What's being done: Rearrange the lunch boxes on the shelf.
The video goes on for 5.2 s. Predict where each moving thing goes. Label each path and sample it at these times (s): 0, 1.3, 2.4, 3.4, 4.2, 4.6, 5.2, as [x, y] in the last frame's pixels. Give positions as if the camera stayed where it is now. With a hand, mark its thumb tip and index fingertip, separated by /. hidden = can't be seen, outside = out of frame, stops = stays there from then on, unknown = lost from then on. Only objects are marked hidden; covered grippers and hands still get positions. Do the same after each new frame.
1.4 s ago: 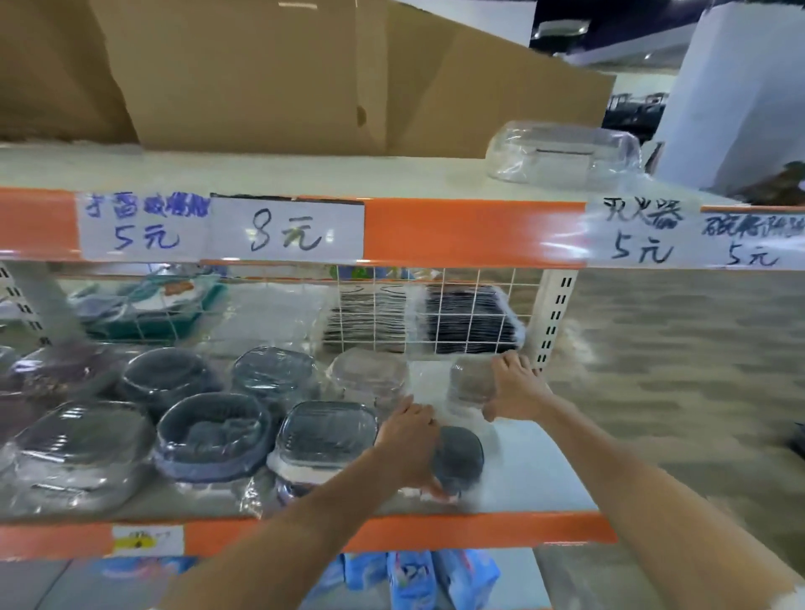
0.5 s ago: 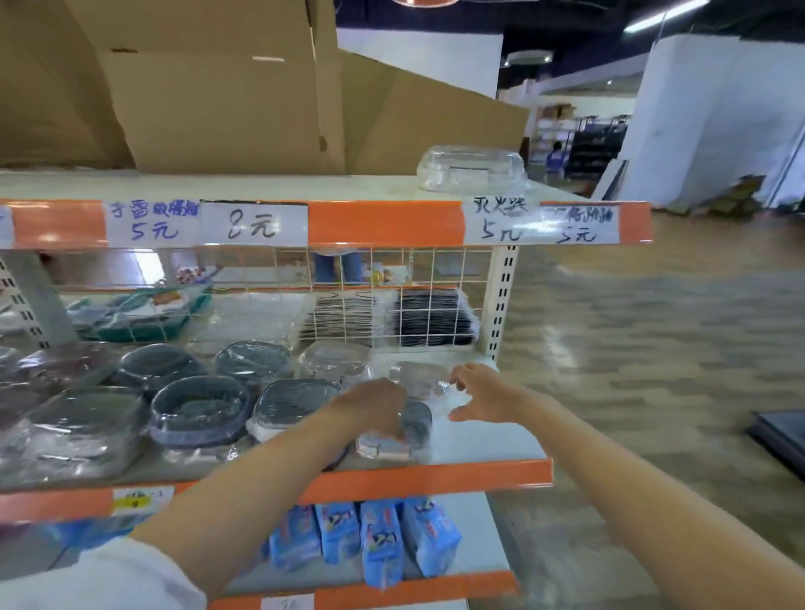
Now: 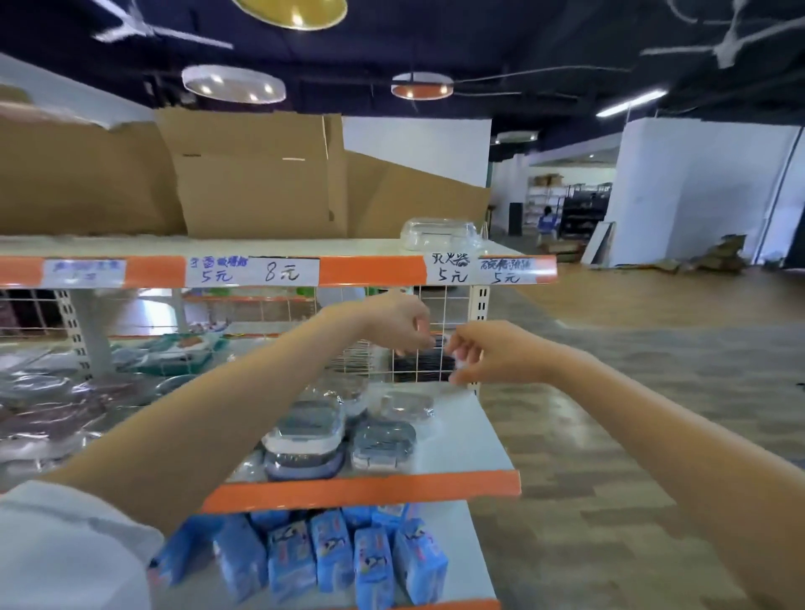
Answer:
clear-lidded beige lunch box in plastic wrap: [440, 234] [428, 233] [442, 199] [392, 409] [377, 418] [385, 423] hidden
left hand: [433, 338]/[424, 346] [403, 221]/[399, 219] [397, 229]/[391, 205] [351, 403]/[353, 386] [325, 423]/[327, 405] [206, 506]/[195, 481] outside
right hand: [446, 376]/[444, 351] [419, 239]/[438, 230] [431, 237]/[472, 169] [393, 427]/[406, 389] [371, 439]/[369, 399] [265, 493]/[257, 455] outside

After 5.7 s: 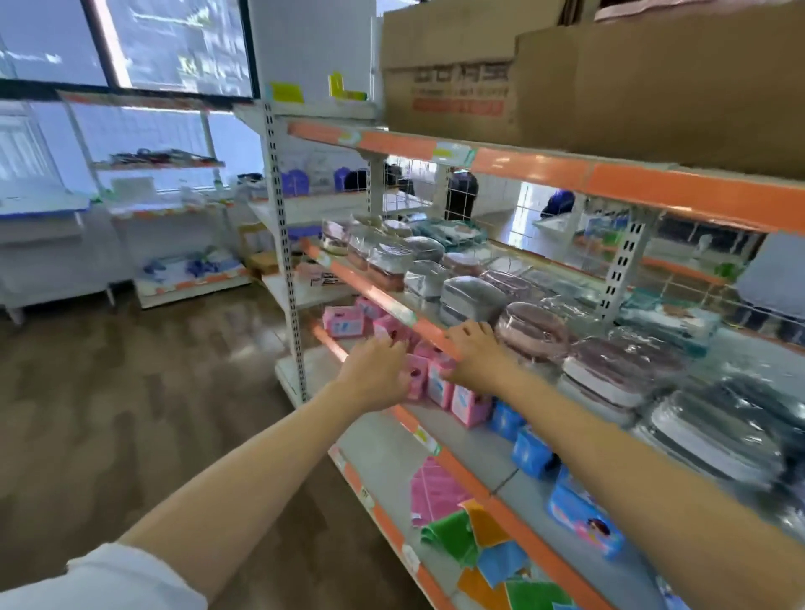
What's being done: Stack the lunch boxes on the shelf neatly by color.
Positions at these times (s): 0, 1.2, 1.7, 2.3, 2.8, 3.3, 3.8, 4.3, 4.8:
pink rectangular lunch box: hidden [337, 225] [337, 225] [337, 225] [337, 224] [337, 208] [359, 222] stops
yellow oval lunch box: hidden [341, 254] [341, 254] [341, 254] [341, 254] [341, 254] [341, 254] [344, 251] [353, 210]
left hand: [406, 368]/[396, 351] [291, 232]/[296, 224] [307, 226]/[311, 221] [339, 227]/[351, 221] [336, 235]/[349, 219] [330, 204]/[337, 202] [337, 226]/[343, 226] [328, 251]/[349, 235] [343, 211]/[356, 194]
right hand: [435, 370]/[446, 337] [317, 244]/[329, 235] [326, 232]/[344, 224] [354, 243]/[376, 229] [334, 230]/[364, 220] [328, 217]/[357, 200] [349, 227]/[382, 215] stops

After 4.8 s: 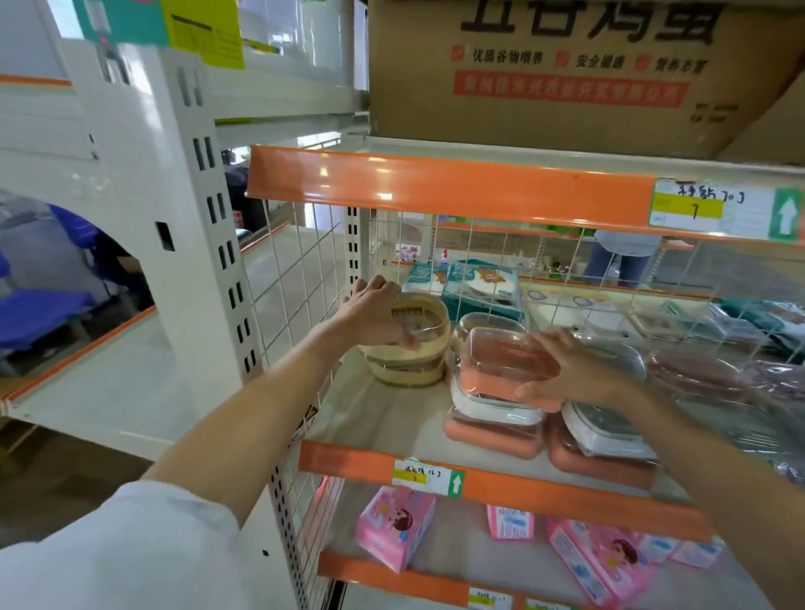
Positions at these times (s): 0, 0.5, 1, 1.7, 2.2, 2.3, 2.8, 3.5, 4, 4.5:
pink rectangular lunch box: [507, 366] [509, 366] [395, 387] [387, 413] stops
yellow oval lunch box: [407, 326] [413, 314] stops
yellow oval lunch box: [488, 325] [488, 325] [488, 325] [488, 325] [488, 325] [488, 325] [488, 325] [514, 296] [418, 282] [419, 280]
left hand: [418, 345]/[401, 290] [425, 329]/[408, 301] [419, 315]/[407, 301] [416, 328]/[405, 297] [421, 340]/[385, 286] [419, 347]/[384, 307] [411, 351]/[385, 311] [422, 320]/[390, 294] [415, 324]/[388, 296] [416, 326]/[391, 308]
right hand: [512, 390]/[525, 328] [510, 393]/[525, 328] [400, 410]/[410, 336] [443, 391]/[455, 336] [427, 337]/[455, 287] [420, 331]/[451, 284] [432, 326]/[457, 286] [496, 312]/[535, 286] [421, 297]/[444, 258] [448, 304]/[472, 267]

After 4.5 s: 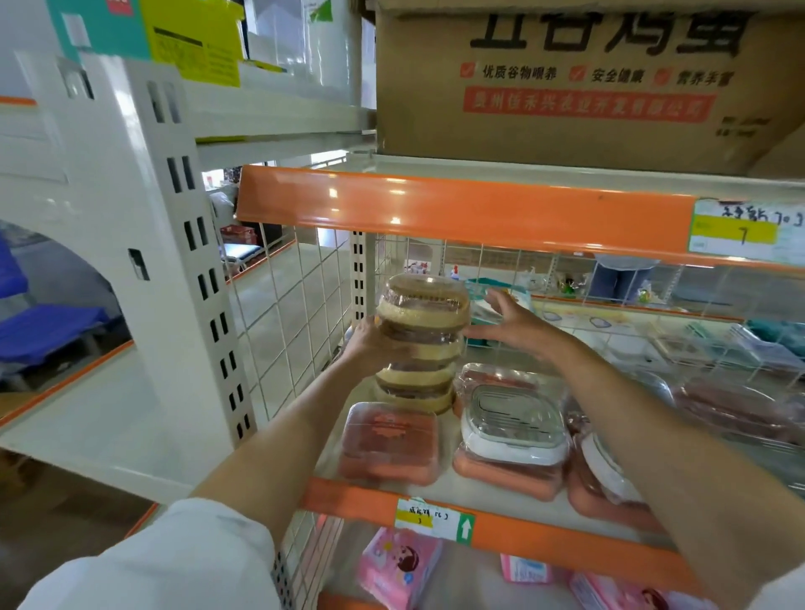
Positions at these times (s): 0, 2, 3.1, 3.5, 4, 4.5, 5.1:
white lunch box with clear lid: [513, 426] [680, 426] stops
pink rectangular lunch box: [507, 475] [513, 457] [401, 428] [401, 429] [392, 429] [384, 440] [384, 440]
pink rectangular lunch box: [493, 381] [493, 381] [489, 396] [491, 419] [497, 395] [402, 389] [389, 399]
left hand: [422, 351]/[397, 330] [530, 477]/[532, 403] [405, 466]/[415, 372] [406, 468]/[421, 375] [397, 457]/[403, 368] [378, 356]/[375, 323] [407, 374]/[417, 337]
right hand: [457, 328]/[483, 288] [675, 463]/[677, 375] [489, 424]/[512, 366] [497, 445]/[507, 369] [501, 425]/[511, 362] [407, 424]/[414, 342] [412, 418]/[433, 344]

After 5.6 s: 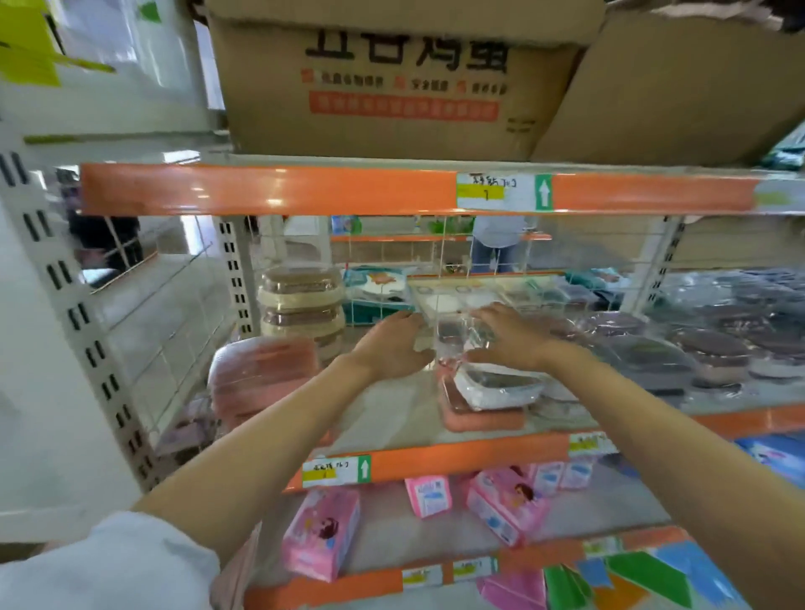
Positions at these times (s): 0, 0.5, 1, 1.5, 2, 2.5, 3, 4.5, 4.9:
white lunch box with clear lid: [501, 348] [513, 343] [446, 333] [404, 389] [405, 370] [404, 381] stops
white lunch box with clear lid: [498, 385] [498, 385] [498, 385] [498, 385] [496, 381] [442, 363] [401, 356] stops
pink rectangular lunch box: [481, 411] [481, 411] [481, 411] [481, 411] [481, 411] [481, 411] [481, 411] [381, 332] [286, 333]
left hand: [436, 350]/[434, 326] [513, 370]/[478, 311] [429, 361]/[409, 322] [384, 393]/[377, 381] [394, 372]/[393, 362] [376, 351]/[375, 337] [373, 356]/[376, 344] [366, 357]/[344, 314] [255, 391]/[214, 335]
right hand: [462, 353]/[468, 310] [524, 362]/[515, 312] [444, 355]/[438, 300] [403, 403]/[397, 351] [502, 381]/[488, 340] [452, 384]/[439, 326] [400, 371]/[405, 320] [407, 350]/[402, 292] [297, 354]/[304, 293]

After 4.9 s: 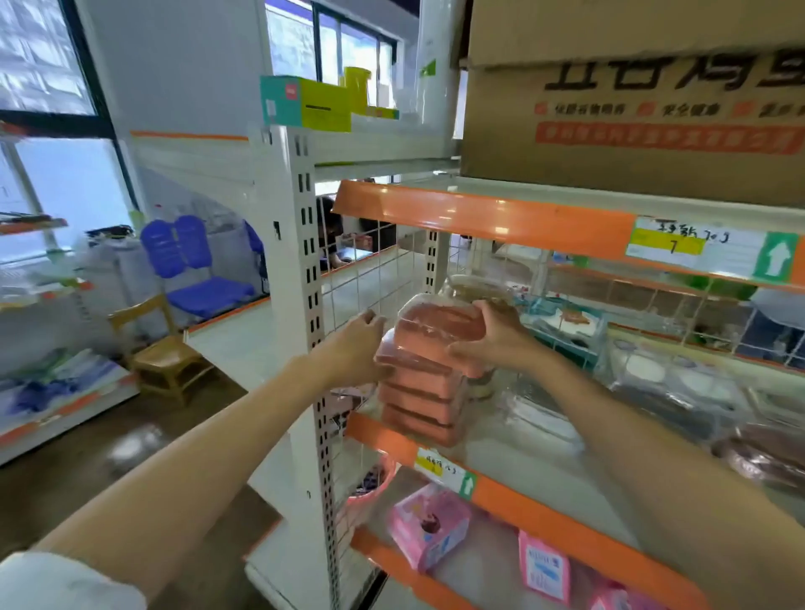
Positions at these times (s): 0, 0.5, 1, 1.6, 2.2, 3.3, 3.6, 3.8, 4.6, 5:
pink rectangular lunch box: [443, 333] [426, 341] [417, 334] stops
white lunch box with clear lid: hidden hidden hidden outside [801, 516] [599, 389] stops
white lunch box with clear lid: [790, 583] [790, 583] [790, 583] [790, 583] [790, 583] [790, 583] [795, 569] [783, 562] [574, 349] [581, 356]
left hand: [396, 367]/[387, 314] [423, 347]/[425, 300] [553, 383]/[562, 363] outside [660, 454]/[670, 463] [636, 439]/[639, 433] [709, 483]/[696, 493] [708, 476]/[699, 484] [533, 373]/[537, 353] [578, 386]/[583, 368]
right hand: [437, 352]/[466, 304] [427, 348]/[457, 302] [579, 404]/[600, 385] outside [766, 540]/[755, 457] [704, 457]/[703, 429] outside/[803, 534] outside/[804, 513] [570, 359]/[597, 320] [620, 386]/[643, 346]

